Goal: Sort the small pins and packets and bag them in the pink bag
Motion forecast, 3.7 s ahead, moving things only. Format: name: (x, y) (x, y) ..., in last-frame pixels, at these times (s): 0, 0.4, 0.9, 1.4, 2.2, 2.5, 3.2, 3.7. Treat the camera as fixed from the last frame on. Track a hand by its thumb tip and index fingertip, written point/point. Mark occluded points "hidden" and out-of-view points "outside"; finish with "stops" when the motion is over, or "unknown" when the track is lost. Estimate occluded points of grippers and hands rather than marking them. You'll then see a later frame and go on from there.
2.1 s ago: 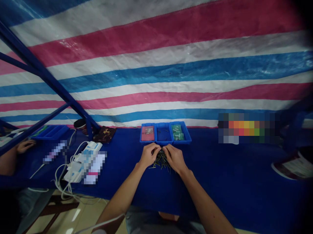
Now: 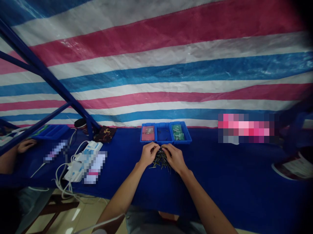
right hand: (164, 149)/(160, 146) (164, 149)/(162, 153) (165, 149)/(160, 146) (165, 149)/(160, 149) (164, 149)/(162, 150) (165, 148)/(161, 148) (164, 149)/(164, 154) (165, 148)/(161, 148)

